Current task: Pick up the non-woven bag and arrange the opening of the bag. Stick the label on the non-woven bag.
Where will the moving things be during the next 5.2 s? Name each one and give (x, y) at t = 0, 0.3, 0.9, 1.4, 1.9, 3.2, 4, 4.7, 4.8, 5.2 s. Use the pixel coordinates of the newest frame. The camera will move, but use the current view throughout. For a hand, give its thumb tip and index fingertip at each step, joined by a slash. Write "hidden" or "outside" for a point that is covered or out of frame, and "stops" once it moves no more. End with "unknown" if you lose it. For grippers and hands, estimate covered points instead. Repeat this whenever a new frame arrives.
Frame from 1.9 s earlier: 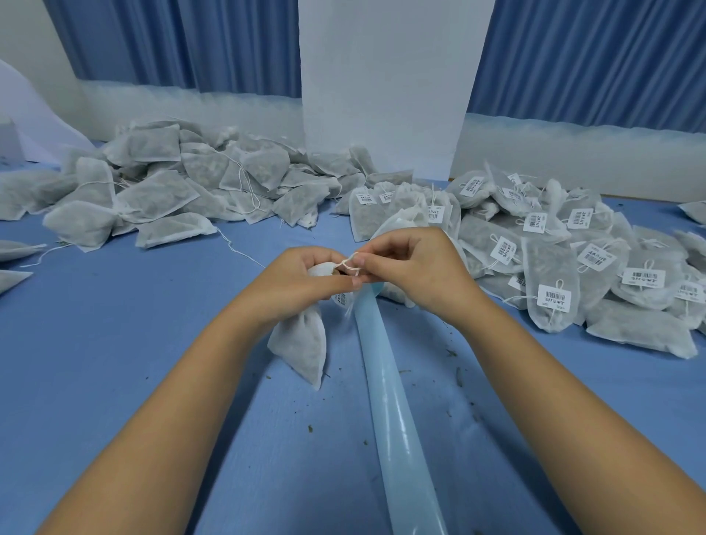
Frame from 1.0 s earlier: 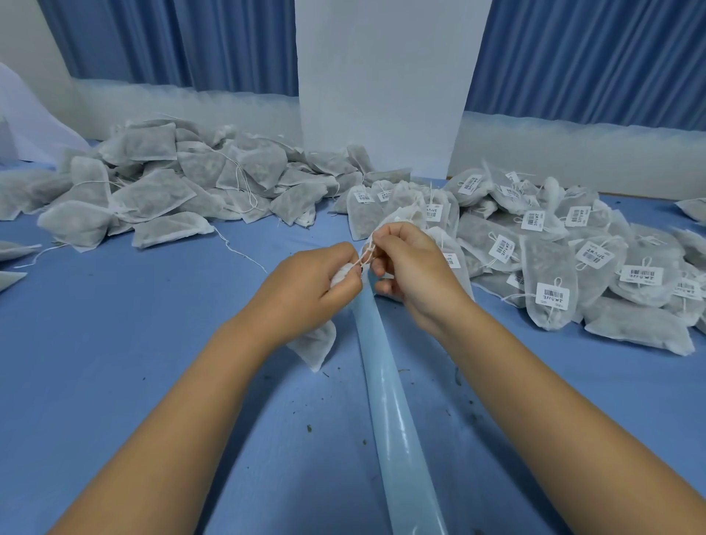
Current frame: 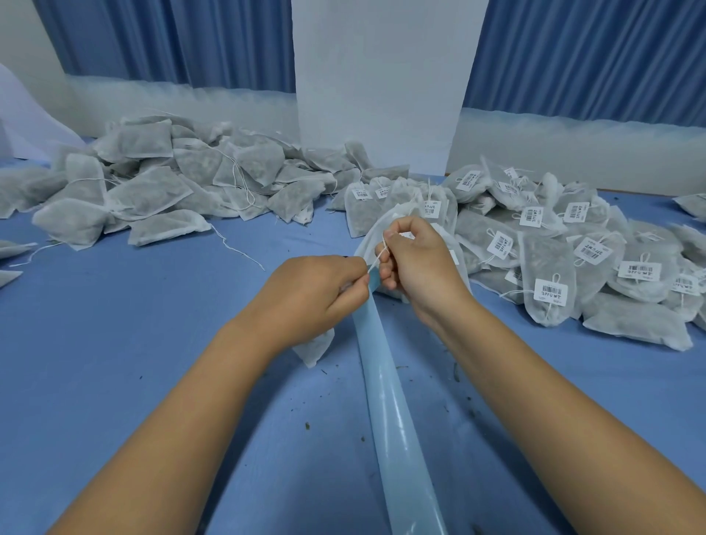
white non-woven drawstring bag: (314, 346) (312, 334) (316, 283) (325, 268) (310, 280) (308, 315) (310, 331) (309, 328) (308, 316) (308, 303)
label roll with blue backing strip: (384, 381) (384, 381) (384, 381) (400, 378) (385, 373) (388, 384) (397, 394) (387, 392) (400, 387) (396, 387)
white barcode label: hidden hidden hidden hidden (359, 283) (364, 280) (369, 280) (374, 280) (373, 279) (370, 289)
left hand: (364, 276)/(342, 291) (360, 267)/(355, 283) (315, 231)/(310, 246) (313, 221)/(319, 223) (318, 256)/(316, 256) (329, 283)/(355, 292) (332, 306)/(337, 317) (334, 299)/(352, 305) (331, 286)/(360, 283) (329, 289)/(351, 292)
right hand: (388, 235)/(387, 236) (400, 223)/(397, 225) (336, 254)/(335, 252) (334, 254)/(330, 256) (369, 260)/(389, 251) (376, 287)/(372, 281) (373, 297)/(374, 300) (388, 277)/(383, 281) (386, 277)/(383, 280) (381, 286)/(375, 291)

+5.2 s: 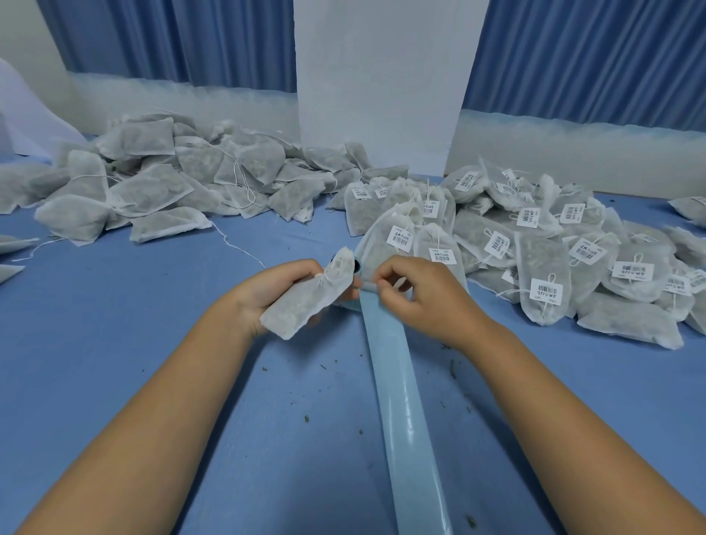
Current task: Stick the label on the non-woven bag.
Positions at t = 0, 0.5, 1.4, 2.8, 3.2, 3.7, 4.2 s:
white non-woven drawstring bag: (308, 299) (309, 305) (320, 311) (358, 302) (360, 303) (359, 289) (362, 281)
white barcode label: (370, 286) (370, 284) (381, 253) (394, 256) (365, 261) (359, 257) (365, 250)
left hand: (329, 286)/(351, 289) (332, 285)/(364, 286) (340, 283)/(346, 282) (365, 282)/(362, 288) (370, 280)/(369, 282) (354, 250)/(365, 268) (356, 238)/(368, 256)
right hand: (380, 284)/(374, 288) (391, 286)/(371, 289) (391, 255)/(384, 242) (387, 254)/(405, 203) (371, 271)/(368, 262) (381, 255)/(364, 251) (376, 242)/(372, 258)

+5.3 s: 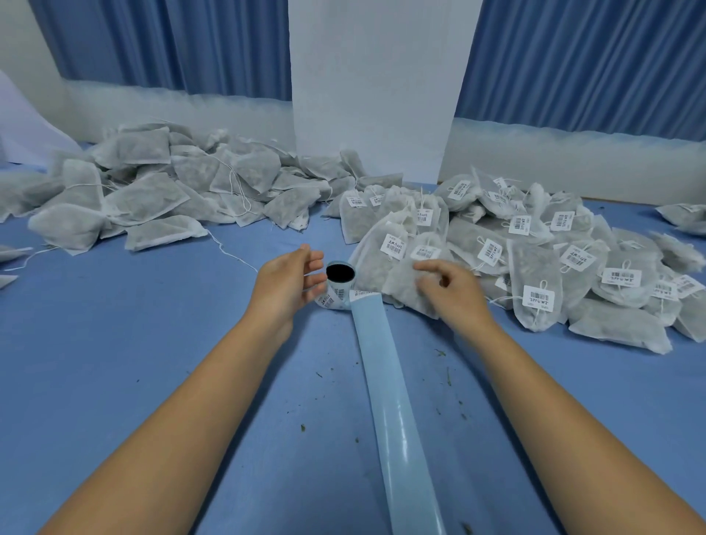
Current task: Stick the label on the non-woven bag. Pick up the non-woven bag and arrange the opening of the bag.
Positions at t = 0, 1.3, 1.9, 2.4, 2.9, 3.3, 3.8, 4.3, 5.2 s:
white non-woven drawstring bag: (415, 278) (434, 242) stops
white non-woven drawstring bag: (292, 205) (278, 201) (273, 196) (255, 211) (298, 227) (305, 293) (277, 330) (321, 318) (338, 346)
left hand: (305, 246)/(321, 255) (257, 242)/(267, 241) (261, 226)/(261, 229) (236, 217)/(236, 228) (274, 233)/(275, 249) (332, 238)/(332, 221) (337, 271)/(338, 282) (357, 269)/(372, 271) (357, 271)/(377, 286)
right hand: (423, 278)/(413, 266) (299, 219)/(287, 211) (291, 203)/(295, 213) (298, 219)/(301, 212) (336, 218)/(337, 236) (332, 245)/(324, 256) (374, 258)/(363, 267) (380, 266)/(376, 267) (376, 281)/(373, 280)

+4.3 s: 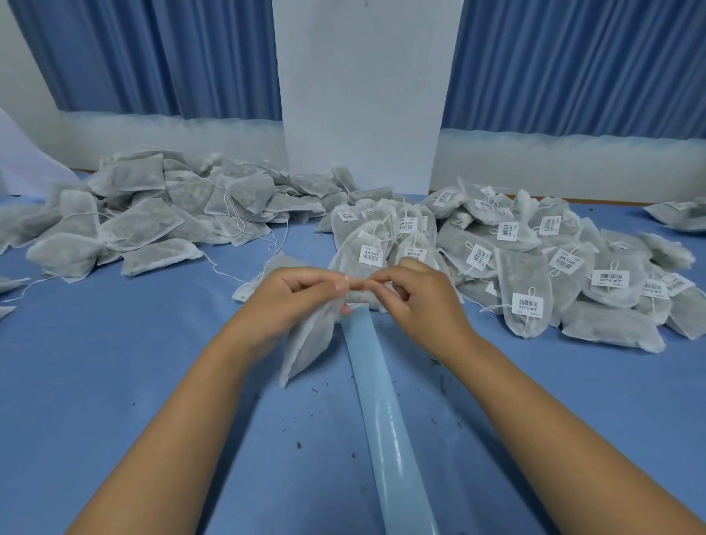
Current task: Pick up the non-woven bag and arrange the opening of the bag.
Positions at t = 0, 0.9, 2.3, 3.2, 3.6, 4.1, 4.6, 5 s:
white non-woven drawstring bag: (310, 336) (325, 363) (325, 368) (323, 369) (323, 370) (321, 374) (327, 379) (330, 385)
left hand: (347, 286)/(362, 286) (348, 287)/(367, 301) (354, 297)/(360, 305) (354, 291)/(355, 309) (355, 290)/(360, 305) (368, 314)/(365, 304) (362, 297)/(361, 309) (369, 310)/(360, 318)
right hand: (371, 281)/(367, 281) (367, 296)/(364, 295) (367, 302)/(354, 301) (368, 296)/(362, 288) (370, 298)/(357, 294) (362, 294)/(358, 292) (386, 272)/(384, 272) (390, 275)/(387, 275)

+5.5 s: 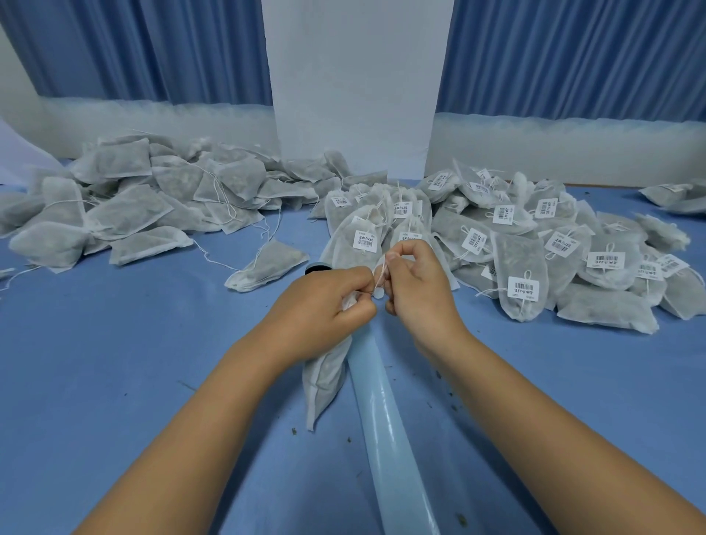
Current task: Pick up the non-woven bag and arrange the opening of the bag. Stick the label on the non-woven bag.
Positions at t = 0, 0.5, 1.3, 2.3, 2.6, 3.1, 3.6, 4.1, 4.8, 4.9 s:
white non-woven drawstring bag: (324, 372) (323, 369) (302, 307) (309, 286) (294, 301) (300, 304) (300, 321) (300, 344) (300, 337) (300, 338)
label roll with blue backing strip: (372, 384) (372, 384) (372, 384) (372, 384) (373, 381) (368, 387) (364, 390) stops
white barcode label: hidden hidden hidden hidden (351, 299) (353, 305) (350, 301) (358, 298) (368, 294) (371, 292)
left hand: (366, 300)/(358, 306) (364, 296)/(355, 304) (312, 243)/(303, 267) (317, 255)/(317, 264) (315, 274)/(318, 282) (324, 277)/(339, 294) (329, 298)/(330, 308) (336, 326)/(326, 337) (334, 315)/(332, 327) (333, 315)/(332, 329)
right hand: (389, 253)/(386, 258) (395, 252)/(389, 256) (344, 271)/(343, 270) (347, 284)/(365, 269) (357, 303)/(374, 284) (353, 314)/(346, 301) (351, 305)/(347, 302) (350, 316)/(353, 322) (380, 283)/(377, 295) (382, 281)/(376, 292)

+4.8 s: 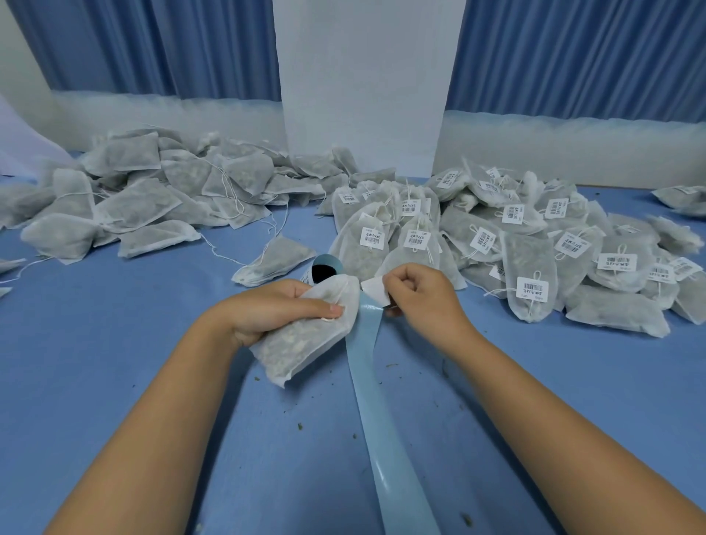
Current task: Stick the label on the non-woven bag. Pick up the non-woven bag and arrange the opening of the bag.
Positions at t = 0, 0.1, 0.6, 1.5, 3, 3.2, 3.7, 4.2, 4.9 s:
white non-woven drawstring bag: (307, 333) (307, 334) (307, 334) (343, 332) (351, 298) (356, 300) (357, 294) (420, 292) (407, 310)
white non-woven drawstring bag: (274, 260) (274, 260) (274, 260) (274, 260) (274, 260) (274, 260) (274, 260) (280, 257) (289, 239)
label roll with blue backing strip: (367, 388) (367, 389) (367, 390) (388, 388) stops
white barcode label: (375, 291) (378, 290) (394, 278) (387, 265) (356, 264) (365, 265) (362, 257) (421, 266) hidden
left hand: (341, 312)/(338, 324) (340, 312)/(338, 326) (341, 315)/(330, 328) (364, 313)/(359, 319) (348, 260)/(355, 275) (356, 259)/(368, 271) (353, 249)/(366, 263) (262, 270)/(263, 260) (286, 225)/(290, 233)
right hand: (387, 281)/(384, 293) (390, 278)/(383, 289) (407, 270)/(401, 279) (387, 260)/(379, 264) (375, 262)/(366, 256) (372, 262)/(372, 264) (371, 258)/(363, 260) (426, 272)/(424, 273) (390, 262)/(381, 257)

